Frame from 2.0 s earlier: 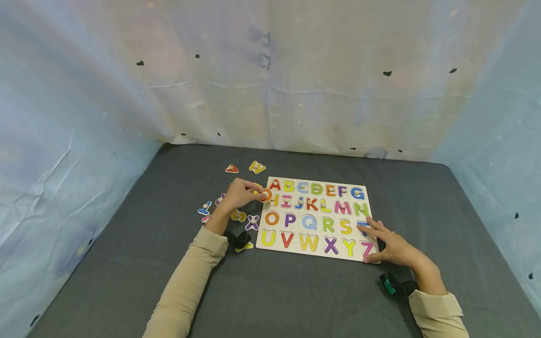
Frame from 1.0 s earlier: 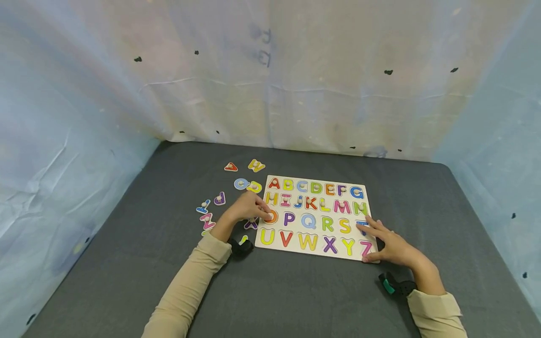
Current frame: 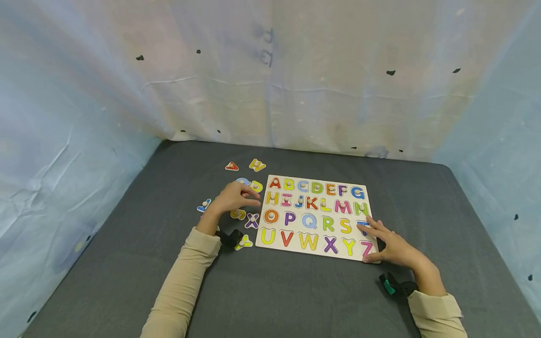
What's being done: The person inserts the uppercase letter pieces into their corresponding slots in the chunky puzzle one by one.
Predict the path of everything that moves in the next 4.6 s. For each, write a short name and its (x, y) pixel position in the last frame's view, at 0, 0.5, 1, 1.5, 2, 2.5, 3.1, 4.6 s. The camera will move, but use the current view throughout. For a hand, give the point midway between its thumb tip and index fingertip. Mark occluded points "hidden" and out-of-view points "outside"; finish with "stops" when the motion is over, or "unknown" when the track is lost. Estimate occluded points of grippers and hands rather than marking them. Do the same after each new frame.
purple letter P piece: (220, 199) (220, 199) (221, 199) (222, 199) (225, 202) (228, 204) (240, 198) (289, 218)
left hand: (255, 202) (230, 193) (217, 195) (217, 199) (218, 201) (222, 204) (235, 198) (286, 217)

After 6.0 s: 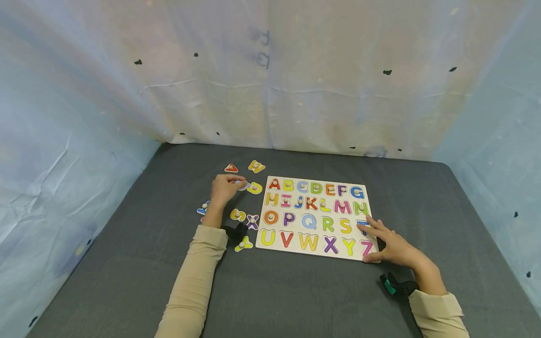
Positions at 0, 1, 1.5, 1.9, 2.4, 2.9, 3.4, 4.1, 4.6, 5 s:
light blue letter Q piece: (242, 185) (243, 185) (247, 183) (264, 187) (286, 199) (303, 213) (310, 221) stops
left hand: (241, 181) (236, 184) (241, 182) (260, 187) (282, 198) (299, 211) (306, 222) (306, 222) (297, 218) (274, 219)

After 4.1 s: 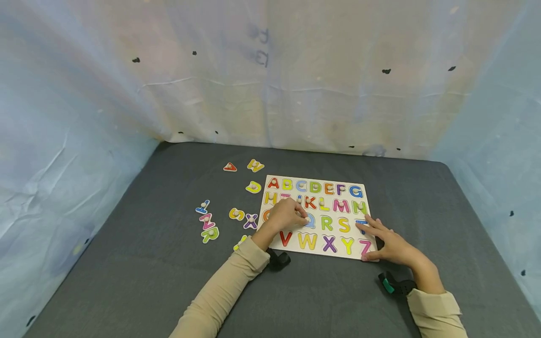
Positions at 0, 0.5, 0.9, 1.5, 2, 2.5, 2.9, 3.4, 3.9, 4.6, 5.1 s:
green letter R piece: (211, 234) (211, 234) (211, 234) (211, 234) (211, 234) (210, 234) (210, 235) (219, 231) (233, 223) (269, 220) (292, 218)
left hand: (304, 222) (295, 217) (273, 218) (243, 223) (216, 230) (207, 235) (208, 235) (215, 230) (229, 224) (267, 219) (290, 218)

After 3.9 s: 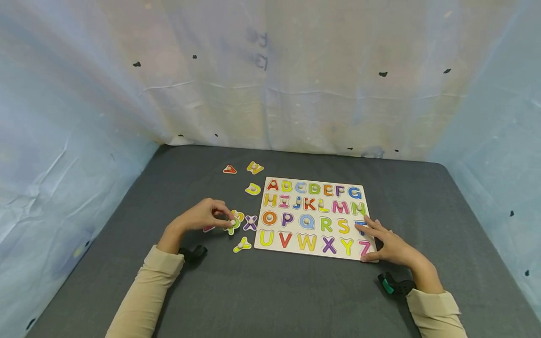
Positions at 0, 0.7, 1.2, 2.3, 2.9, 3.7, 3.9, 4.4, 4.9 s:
green letter R piece: (233, 224) (269, 221) (292, 219) (325, 221) stops
left hand: (229, 225) (266, 220) (290, 219) (323, 219) (324, 223) (312, 214) (302, 209) (272, 205) (249, 210)

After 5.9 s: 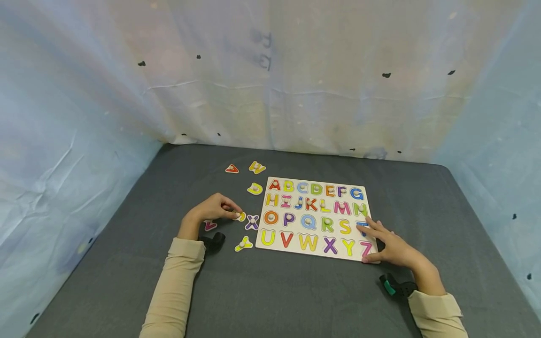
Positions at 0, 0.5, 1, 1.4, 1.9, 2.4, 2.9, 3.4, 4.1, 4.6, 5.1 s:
yellow letter S piece: (239, 216) (238, 213) (240, 212) (251, 212) (274, 216) (305, 220) (327, 221) (339, 224) (345, 228) stops
left hand: (236, 215) (234, 214) (237, 213) (248, 212) (273, 214) (304, 219) (326, 220) (338, 222) (344, 227) (344, 227) (331, 217)

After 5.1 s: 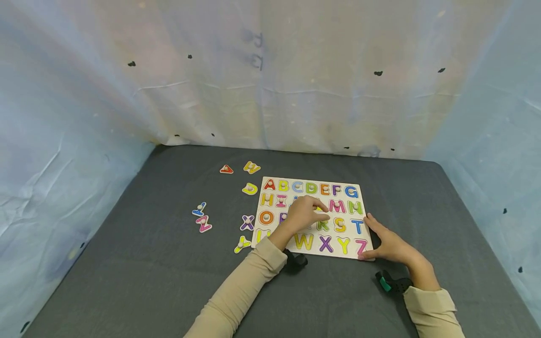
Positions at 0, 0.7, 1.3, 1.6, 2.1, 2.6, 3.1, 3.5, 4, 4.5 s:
blue letter T piece: (199, 209) (199, 209) (199, 209) (199, 209) (199, 209) (200, 209) (204, 206) (206, 204) (217, 200) (254, 204)
left hand: (327, 216) (284, 207) (236, 194) (217, 192) (194, 205) (195, 209) (200, 206) (199, 206) (211, 202) (248, 206)

